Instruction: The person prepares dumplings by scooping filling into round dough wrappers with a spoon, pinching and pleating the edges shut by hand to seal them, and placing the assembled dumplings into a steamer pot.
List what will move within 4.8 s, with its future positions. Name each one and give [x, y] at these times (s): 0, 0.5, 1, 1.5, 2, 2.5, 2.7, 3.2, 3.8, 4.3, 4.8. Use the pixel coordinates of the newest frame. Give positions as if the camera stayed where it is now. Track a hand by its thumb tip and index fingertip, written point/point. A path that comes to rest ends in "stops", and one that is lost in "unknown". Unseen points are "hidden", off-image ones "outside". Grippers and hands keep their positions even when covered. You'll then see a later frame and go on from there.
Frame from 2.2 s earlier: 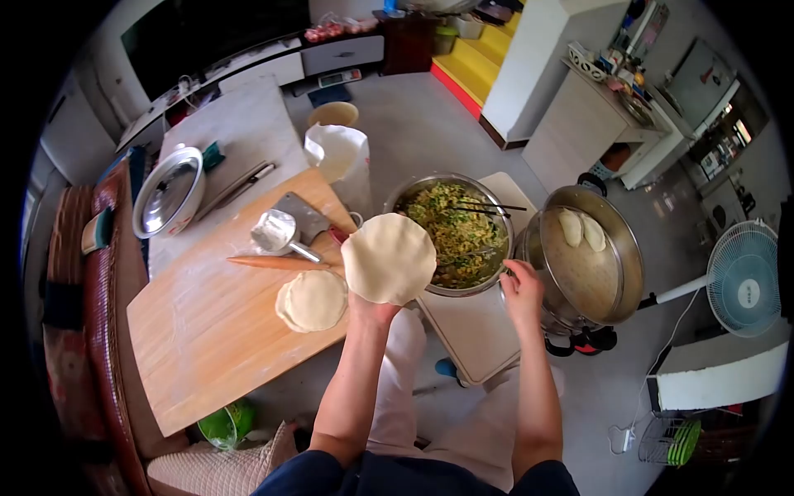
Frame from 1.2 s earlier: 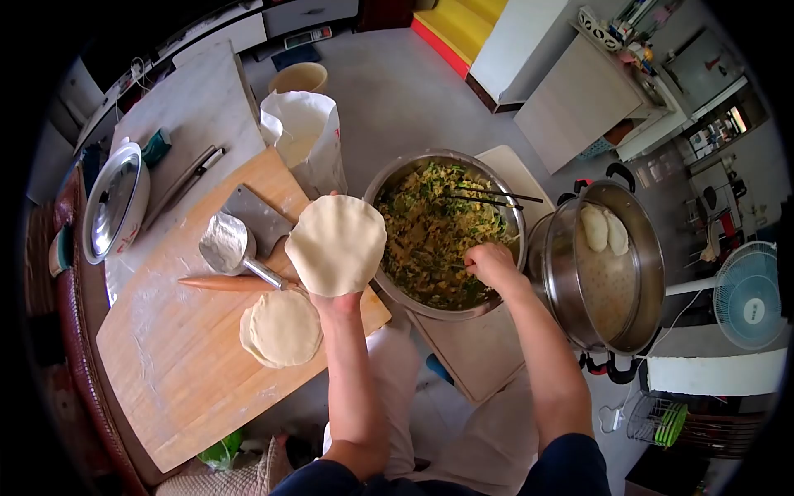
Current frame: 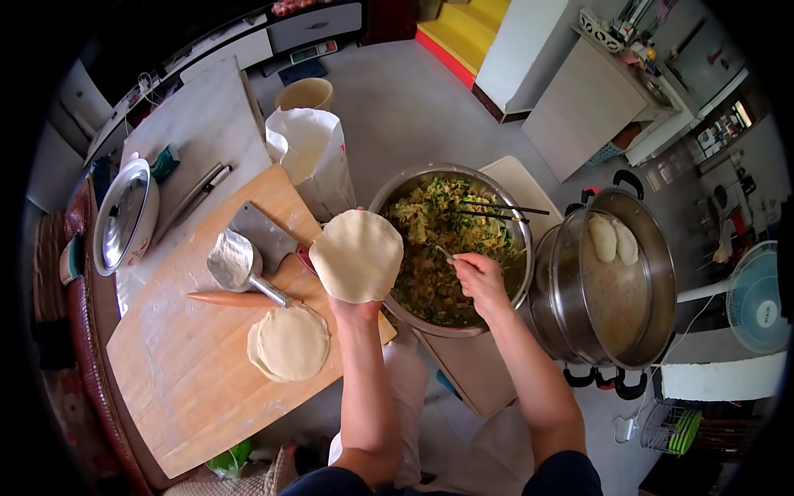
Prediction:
round dough wrapper: [357, 255] [407, 258] [365, 255] [363, 253] [380, 251] [400, 255] [382, 253] [355, 253] [357, 253] [356, 254] [350, 254]
metal spoon: [443, 252] [440, 268] [471, 303] [443, 253] [457, 233] [427, 260] [463, 241] [433, 280] [489, 302] [501, 279] [477, 278]
left hand: [326, 240]/[349, 215] [393, 232]/[405, 230] [352, 228]/[367, 224] [340, 226]/[364, 215] [360, 222]/[377, 218] [360, 228]/[399, 214] [349, 224]/[384, 217] [363, 230]/[365, 243] [375, 232]/[362, 244] [365, 231]/[363, 246] [341, 232]/[346, 247]
right hand: [456, 262]/[449, 260] [466, 289]/[460, 277] [484, 302]/[481, 301] [454, 260]/[450, 257] [474, 251]/[468, 242] [471, 285]/[462, 270] [496, 268]/[490, 251] [438, 277]/[438, 283] [506, 303]/[505, 307] [516, 277]/[516, 278] [489, 260]/[482, 262]

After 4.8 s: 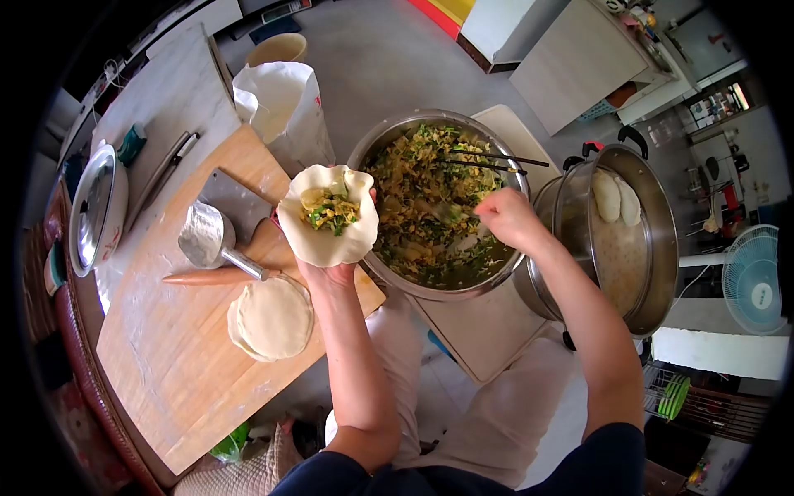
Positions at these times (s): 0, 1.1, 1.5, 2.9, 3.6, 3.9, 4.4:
round dough wrapper: [328, 216] [343, 211] [361, 209] [371, 208] [401, 211] [397, 211] [371, 208]
metal spoon: [473, 236] [451, 214] [448, 201] [464, 203] [429, 204] [437, 205] [478, 213]
left hand: [316, 191]/[323, 207] [361, 183]/[352, 190] [394, 191]/[375, 188] [339, 178]/[373, 171] [352, 186]/[388, 163] [348, 183]/[385, 163] [318, 187]/[358, 162]
right hand: [485, 215]/[477, 217] [458, 210]/[452, 208] [462, 208]/[453, 204] [481, 214]/[469, 207] [475, 256]/[462, 230] [488, 251]/[477, 227] [503, 231]/[498, 222]

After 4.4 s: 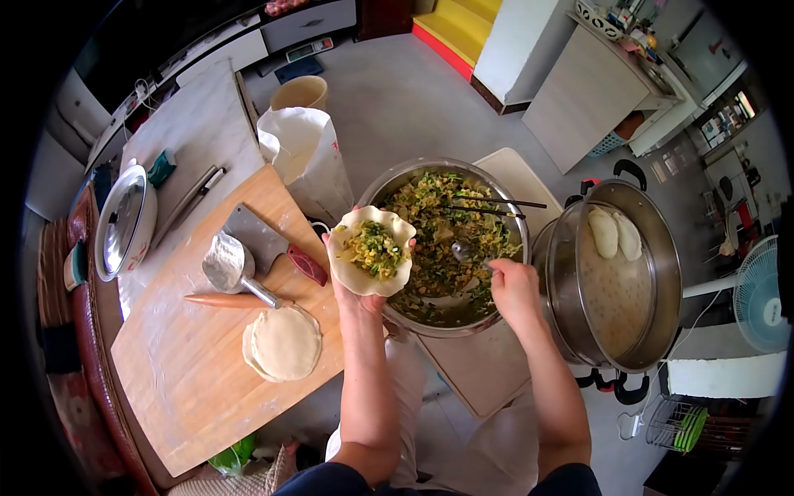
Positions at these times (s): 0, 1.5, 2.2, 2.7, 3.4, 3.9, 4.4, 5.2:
round dough wrapper: [371, 250] [390, 252] [388, 252] [397, 253] [420, 257] [443, 264] [453, 263] [462, 266]
metal spoon: [474, 255] [402, 270] [421, 256] [444, 269] hidden hidden hidden hidden
left hand: [325, 230]/[360, 209] [341, 232]/[376, 209] [338, 232]/[372, 207] [348, 232]/[386, 209] [372, 232]/[407, 211] [399, 235]/[440, 219] [410, 242]/[457, 234] [476, 288]/[474, 244]
right hand: [497, 271]/[493, 264] [446, 310]/[428, 286] [465, 301]/[455, 275] [456, 295]/[449, 286] [468, 276]/[454, 259] [461, 301]/[460, 295] [478, 273]/[485, 270] [493, 265]/[503, 259]

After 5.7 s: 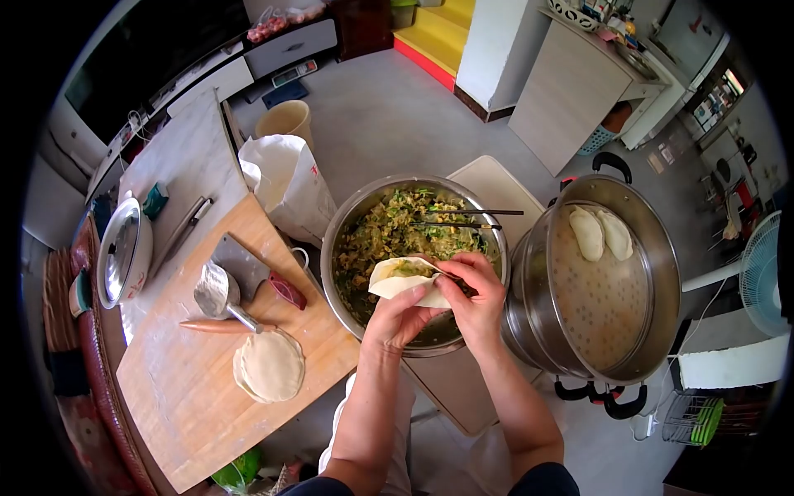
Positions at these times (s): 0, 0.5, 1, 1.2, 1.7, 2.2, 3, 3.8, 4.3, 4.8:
round dough wrapper: [409, 281] [405, 281] [393, 278] [391, 277] [385, 276] [389, 274] [403, 275] [431, 282] [452, 285] [451, 285]
left hand: [420, 289]/[424, 256] [418, 286]/[419, 254] [407, 280]/[407, 252] [406, 279]/[405, 251] [388, 274]/[391, 248] [377, 272]/[384, 244] [408, 281]/[407, 250] [431, 299]/[415, 252] [441, 292]/[438, 279] [441, 291]/[435, 269]
right hand: [441, 280]/[443, 265] [441, 275]/[441, 265] [422, 276]/[425, 258] [420, 272]/[422, 259] [458, 257]/[453, 238] [444, 295]/[450, 261] [409, 309]/[416, 241] [441, 302]/[446, 253] [450, 298]/[447, 259] [445, 298]/[447, 260]

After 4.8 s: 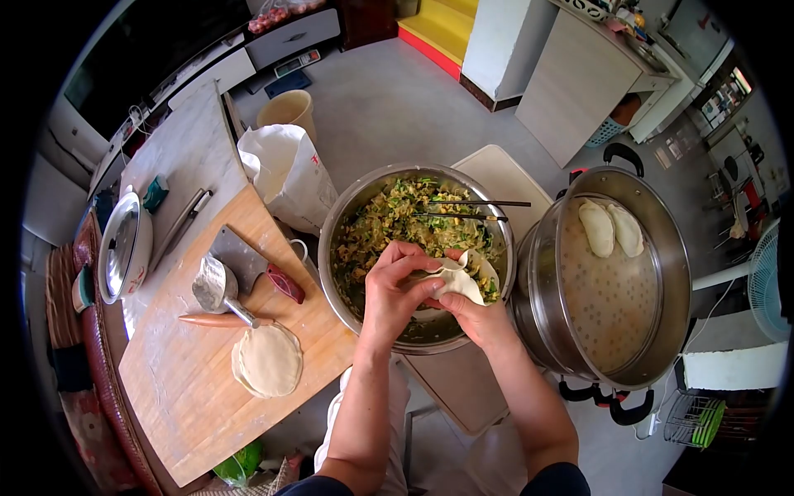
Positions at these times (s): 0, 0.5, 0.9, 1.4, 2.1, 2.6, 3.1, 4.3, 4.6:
left hand: [442, 286]/[437, 263] [440, 277]/[437, 264] [443, 276]/[444, 260] [411, 264]/[410, 243] [426, 275]/[422, 265] [417, 306]/[410, 250] [418, 282]/[411, 260] [420, 277]/[413, 260] [422, 284]/[425, 267]
right hand: [446, 294]/[449, 254] [443, 293]/[447, 253] [442, 292]/[445, 253] [458, 287]/[460, 247] [459, 285]/[456, 247] [476, 281]/[468, 240] [467, 285]/[461, 244] unknown

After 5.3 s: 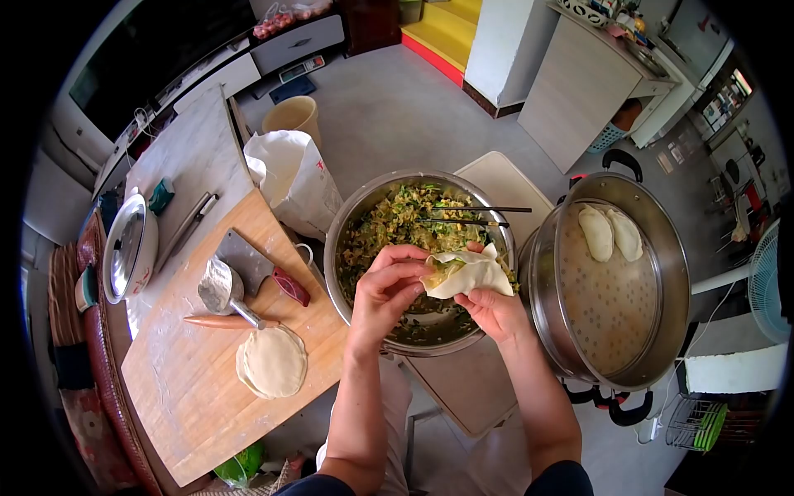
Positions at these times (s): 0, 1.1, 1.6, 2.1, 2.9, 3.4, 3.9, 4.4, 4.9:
left hand: [426, 289]/[431, 273] [429, 281]/[422, 265] [428, 282]/[429, 274] [426, 278]/[414, 265] [429, 284]/[427, 272] [433, 288]/[427, 271] [431, 290]/[431, 259] [431, 284]/[430, 271] [447, 303]/[443, 268]

